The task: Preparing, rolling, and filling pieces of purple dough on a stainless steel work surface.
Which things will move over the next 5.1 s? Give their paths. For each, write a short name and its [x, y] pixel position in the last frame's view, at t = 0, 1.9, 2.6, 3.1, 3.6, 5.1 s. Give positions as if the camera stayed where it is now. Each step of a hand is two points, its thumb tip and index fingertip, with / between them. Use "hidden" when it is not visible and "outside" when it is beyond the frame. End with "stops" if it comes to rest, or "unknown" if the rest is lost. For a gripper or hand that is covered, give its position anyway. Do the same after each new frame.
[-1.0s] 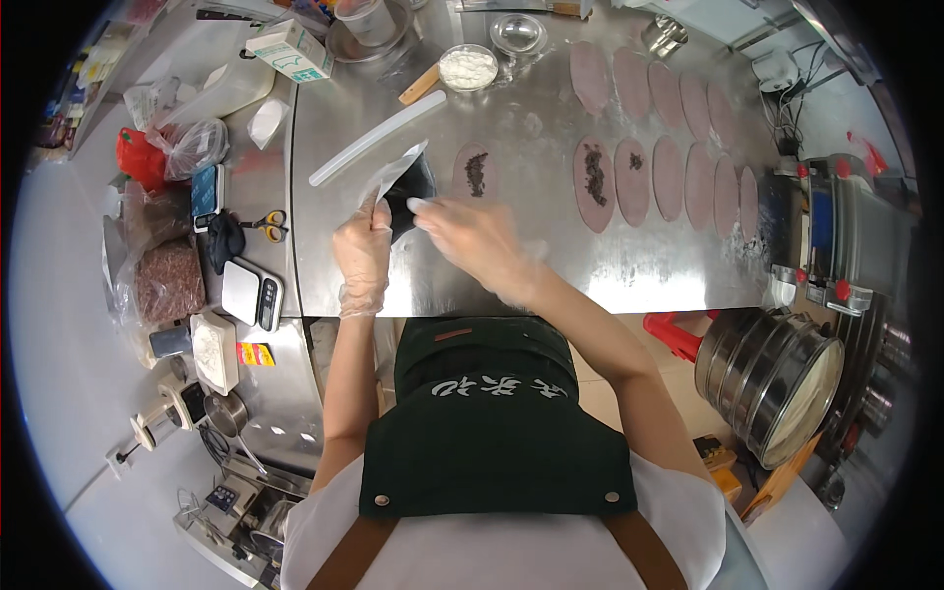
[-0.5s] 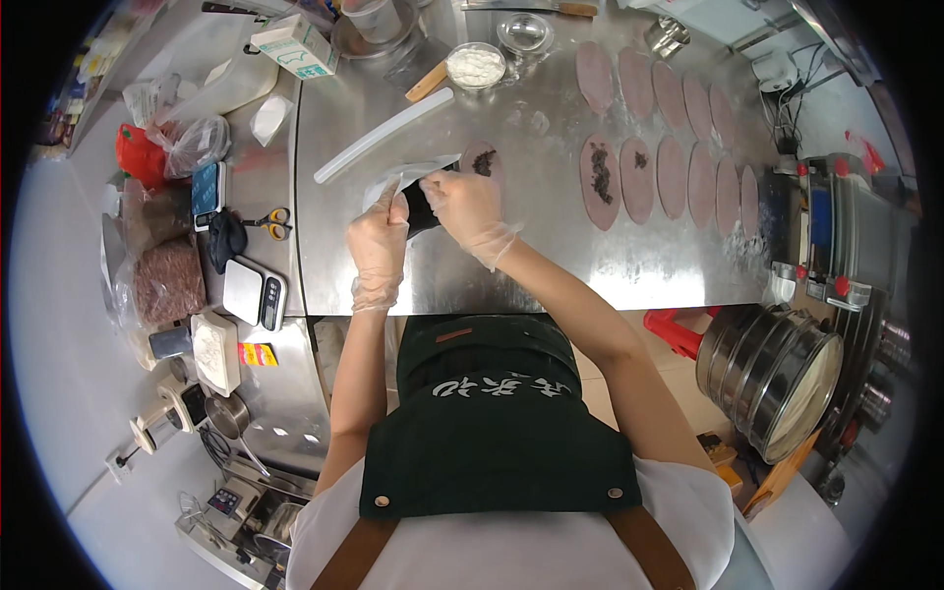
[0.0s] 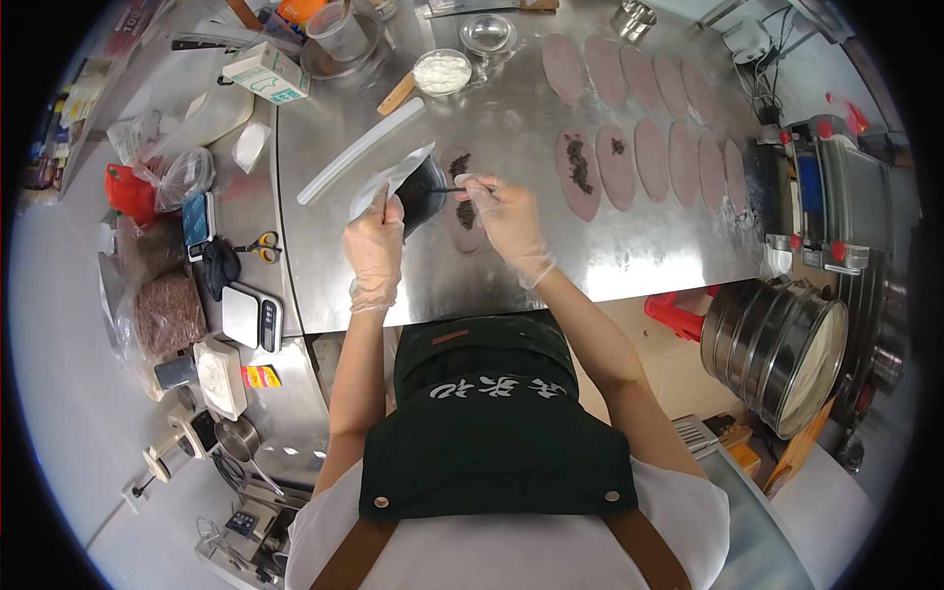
silver foil pouch of dark filling: [411, 189] [388, 195] [391, 195] [386, 198] [383, 198] [391, 200]
metal spoon: [441, 190] [641, 172] [640, 188] [642, 173] [652, 175] [636, 134]
left hand: [393, 199]/[386, 185] [365, 209]/[357, 194] [366, 207]/[358, 193] [362, 211]/[354, 197] [359, 210]/[351, 196] [371, 216]/[359, 208]
right hand: [471, 184]/[462, 185] [663, 182]/[657, 182] [669, 207]/[661, 204] [667, 190]/[660, 188] [681, 200]/[672, 195] [673, 171]/[666, 162]

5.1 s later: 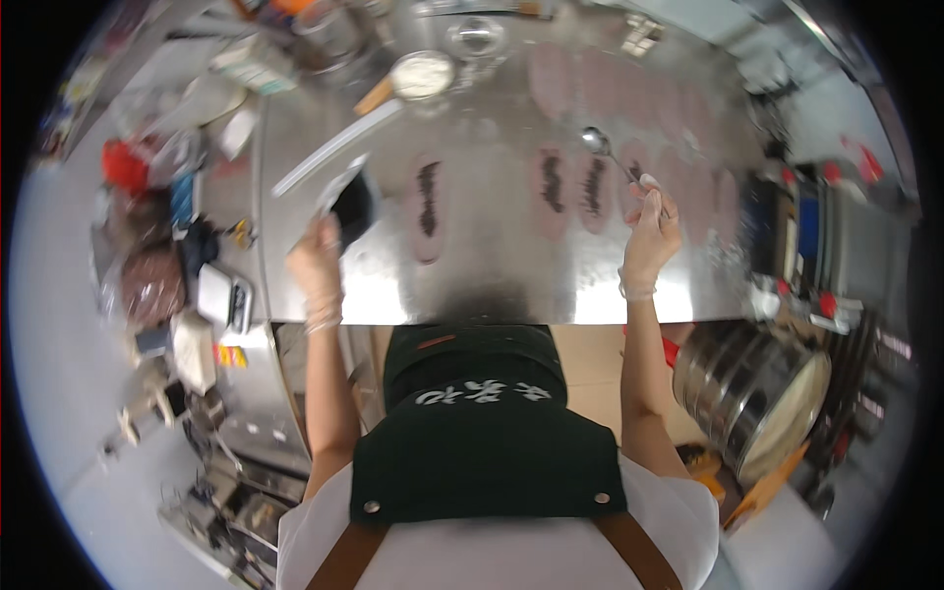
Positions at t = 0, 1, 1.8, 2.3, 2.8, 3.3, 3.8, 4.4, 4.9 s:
silver foil pouch of dark filling: [350, 204] [359, 201] [366, 175] [363, 185] [360, 186] [361, 186] [363, 184] [357, 187] [328, 194]
metal spoon: [611, 155] [375, 194] [459, 139] [572, 70] [571, 67] [575, 84] [573, 97] [594, 98] [613, 76]
left hand: [328, 218]/[319, 209] [337, 200]/[335, 188] [347, 187]/[340, 174] [337, 201]/[329, 190] [333, 199]/[323, 192] [335, 201]/[327, 191] [338, 200]/[329, 190] [332, 201]/[323, 194] [300, 206]/[295, 208]
right hand: [647, 198]/[641, 187] [375, 184]/[376, 188] [528, 135]/[511, 138] [600, 80]/[595, 81] [590, 74]/[592, 75] [595, 95]/[592, 96] [594, 112]/[592, 109] [630, 117]/[620, 114] [618, 93]/[619, 86]

